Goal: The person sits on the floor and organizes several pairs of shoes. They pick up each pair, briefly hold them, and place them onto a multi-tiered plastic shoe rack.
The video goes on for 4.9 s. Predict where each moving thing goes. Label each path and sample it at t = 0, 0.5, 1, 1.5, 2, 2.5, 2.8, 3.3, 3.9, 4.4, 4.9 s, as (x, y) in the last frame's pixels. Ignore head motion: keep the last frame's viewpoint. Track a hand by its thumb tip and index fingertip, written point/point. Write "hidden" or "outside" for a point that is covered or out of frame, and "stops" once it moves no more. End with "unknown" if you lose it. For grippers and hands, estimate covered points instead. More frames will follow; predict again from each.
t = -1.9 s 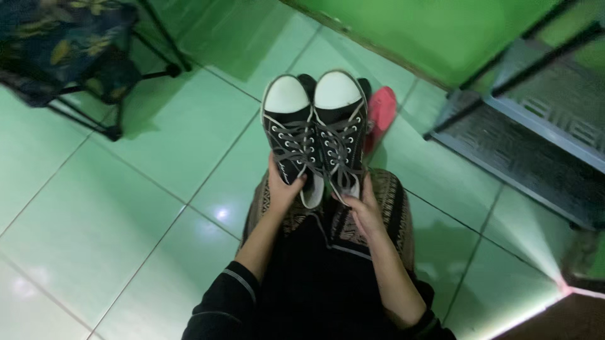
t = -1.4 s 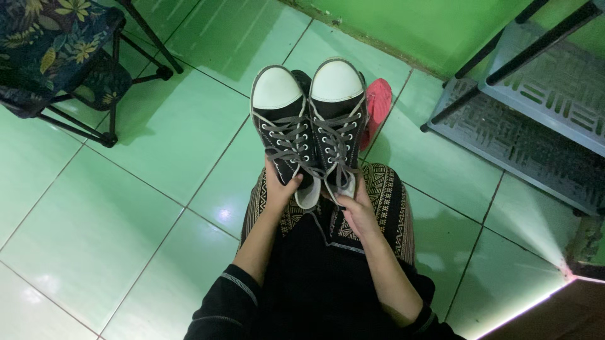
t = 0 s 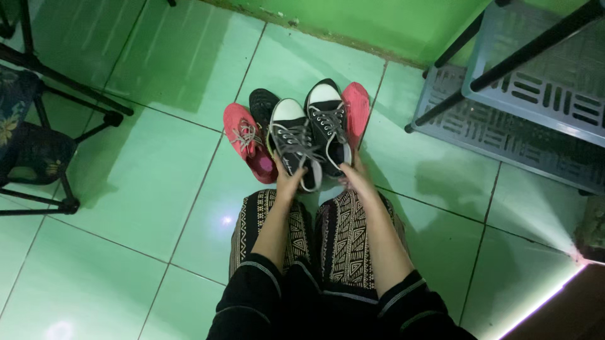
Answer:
black canvas sneaker with white toe cap: (294, 142) (293, 141) (296, 144) (260, 174) (234, 209) (234, 210) (249, 214) (255, 218) (337, 194) (544, 250) outside
black canvas sneaker with white toe cap: (329, 127) (326, 120) (329, 123) (303, 135) (282, 189) (284, 201) (285, 203) (302, 178) (373, 141) (477, 194) outside
left hand: (302, 167)/(275, 150) (299, 158)/(277, 148) (279, 157)/(284, 147) (223, 168)/(257, 143) (178, 220)/(218, 176) (185, 224)/(222, 184) (202, 221)/(236, 189) (214, 221)/(247, 184) (292, 206)/(324, 175) (372, 191)/(377, 170) (503, 229)/(490, 171)
right hand: (344, 168)/(353, 153) (323, 137)/(338, 130) (317, 161)/(324, 160) (312, 216)/(310, 202) (285, 291)/(301, 247) (299, 277)/(301, 254) (289, 292)/(294, 259) (322, 260)/(319, 246) (412, 209)/(405, 192) (572, 202)/(573, 195) outside

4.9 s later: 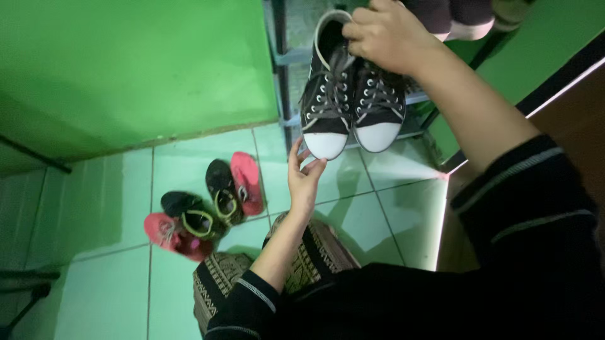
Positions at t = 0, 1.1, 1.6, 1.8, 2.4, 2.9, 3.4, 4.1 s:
black canvas sneaker with white toe cap: (380, 99) outside outside outside outside outside outside outside
black canvas sneaker with white toe cap: (328, 93) outside outside outside outside outside outside outside
left hand: (324, 162)/(299, 140) (347, 79)/(321, 50) (355, 55)/(340, 24) (356, 54)/(343, 21) (357, 47)/(344, 16) (342, 39)/(337, 3) (353, 37)/outside (360, 37)/(345, 1)
right hand: (363, 51)/(362, 51) outside (386, 65)/(414, 37) (386, 54)/(410, 30) (384, 52)/(409, 34) (374, 36)/(401, 20) (377, 38)/(402, 23) (379, 32)/(403, 15)

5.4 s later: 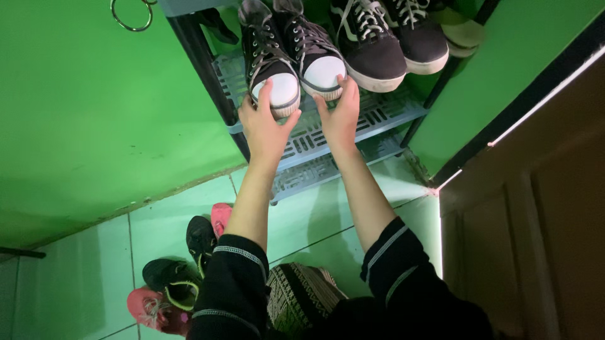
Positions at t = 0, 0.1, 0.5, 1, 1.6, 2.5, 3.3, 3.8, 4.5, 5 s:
black canvas sneaker with white toe cap: (312, 49) (312, 54) (318, 97) (318, 97) hidden hidden hidden hidden hidden hidden
black canvas sneaker with white toe cap: (269, 60) (269, 65) (274, 100) (274, 100) hidden hidden hidden hidden hidden hidden
black sports shoe with lime trim: (173, 283) (173, 283) (173, 283) (173, 283) (173, 283) (173, 283) (173, 284) (194, 225) (191, 243) outside
black sports shoe with lime trim: (201, 241) (201, 241) (201, 241) (201, 241) (201, 241) (201, 241) (201, 241) (197, 255) (175, 257) outside
left hand: (299, 116)/(269, 80) (300, 125)/(265, 80) (303, 195)/(278, 145) (251, 274)/(215, 241) (223, 337)/(193, 332) (215, 333)/(182, 326) (183, 317)/(174, 318) (211, 273)/(201, 286) (207, 297)/(186, 298) outside
right hand: (316, 97)/(341, 76) (317, 98)/(340, 77) (309, 137)/(343, 106) (270, 228)/(286, 195) (248, 297)/(246, 268) (244, 297)/(244, 265) (202, 285)/(208, 282) (229, 238)/(231, 237) (228, 258)/(231, 258) outside

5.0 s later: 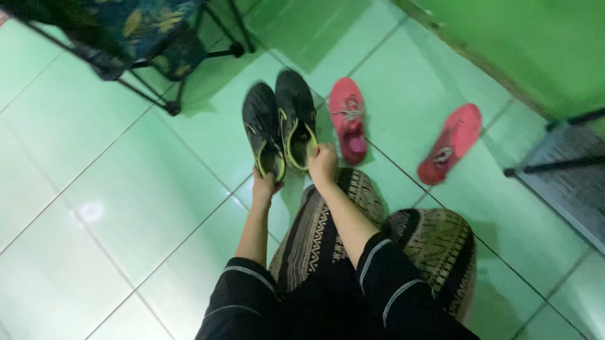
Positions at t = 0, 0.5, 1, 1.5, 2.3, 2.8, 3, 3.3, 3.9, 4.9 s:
black sports shoe with lime trim: (297, 118) (292, 139) (292, 142) stops
black sports shoe with lime trim: (264, 129) (261, 146) (261, 148) stops
pink sports shoe: (349, 119) (349, 119) (349, 119) (349, 119) (368, 120) (392, 131) (393, 132) (393, 134) (394, 135) (408, 145)
left hand: (271, 175)/(261, 162) (267, 182)/(263, 177) (272, 177)/(247, 187) (366, 137)/(333, 122) (358, 148)/(354, 132) (370, 160)/(370, 143) (371, 161)/(371, 143) (372, 163)/(371, 143) (371, 164)/(372, 143) (400, 176)/(386, 163)
right hand: (316, 146)/(317, 149) (308, 156)/(311, 159) (313, 153)/(318, 144) (436, 167)/(469, 166) (422, 171)/(436, 168) (425, 172)/(437, 170) (425, 172)/(439, 169) (424, 172)/(437, 170) (423, 174)/(435, 172) (412, 177)/(423, 169)

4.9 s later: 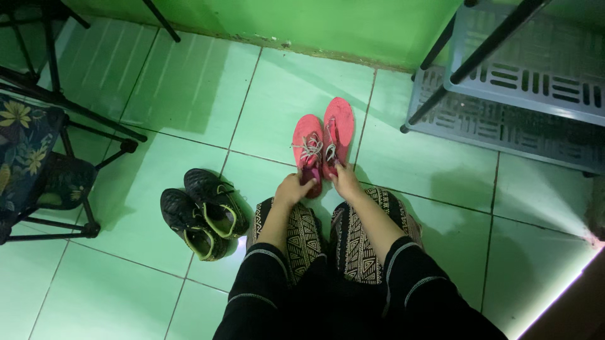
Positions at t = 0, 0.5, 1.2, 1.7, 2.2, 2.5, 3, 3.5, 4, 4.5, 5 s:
pink sports shoe: (308, 151) (308, 150) (304, 150) (304, 144) (298, 129) (294, 123) (307, 133) (305, 137) (312, 135) (304, 139) (270, 193)
pink sports shoe: (337, 135) (337, 136) (332, 149) (328, 157) (310, 151) (305, 148) (304, 157) (291, 163) (295, 161) (265, 155) (228, 218)
left hand: (314, 181)/(301, 175) (321, 188)/(301, 175) (298, 175)/(293, 163) (294, 171)/(279, 168) (277, 165)/(252, 165) (306, 176)/(293, 185) (305, 170)/(290, 171) (282, 167)/(277, 167) (277, 168)/(276, 167) (241, 192)/(271, 168) (212, 262)/(235, 224)
right hand: (330, 174)/(336, 162) (331, 174)/(336, 161) (322, 191)/(323, 183) (314, 202)/(319, 192) (290, 180)/(287, 170) (294, 140)/(292, 128) (293, 140)/(292, 140) (277, 140)/(291, 136) (295, 136)/(297, 138) (269, 117)/(280, 119) (218, 171)/(226, 166)

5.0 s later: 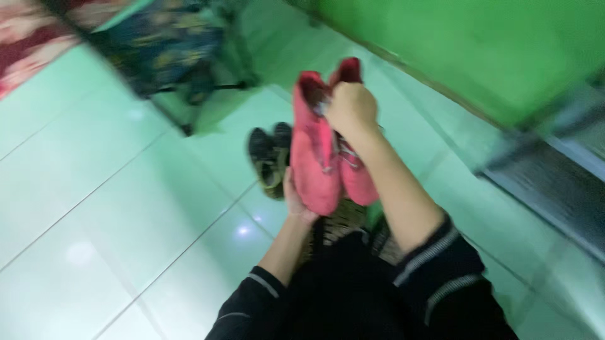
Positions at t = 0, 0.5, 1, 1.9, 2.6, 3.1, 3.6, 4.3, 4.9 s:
pink sports shoe: (354, 142) (328, 130) (331, 127) (334, 130) (350, 147) (440, 174) (573, 250) outside outside
pink sports shoe: (315, 144) (290, 144) (295, 142) (299, 144) (311, 149) (399, 159) (520, 216) outside outside
left hand: (289, 168)/(314, 154) (265, 171)/(294, 150) (269, 169)/(299, 147) (273, 171)/(302, 150) (286, 171)/(313, 154) (361, 168)/(398, 168) (475, 207)/(516, 229) (604, 198)/outside (602, 184)/(594, 182)
right hand: (332, 101)/(338, 102) (290, 97)/(311, 97) (296, 96)/(318, 99) (299, 101)/(319, 99) (320, 104)/(336, 105) (437, 124)/(449, 126) (596, 198)/outside outside outside

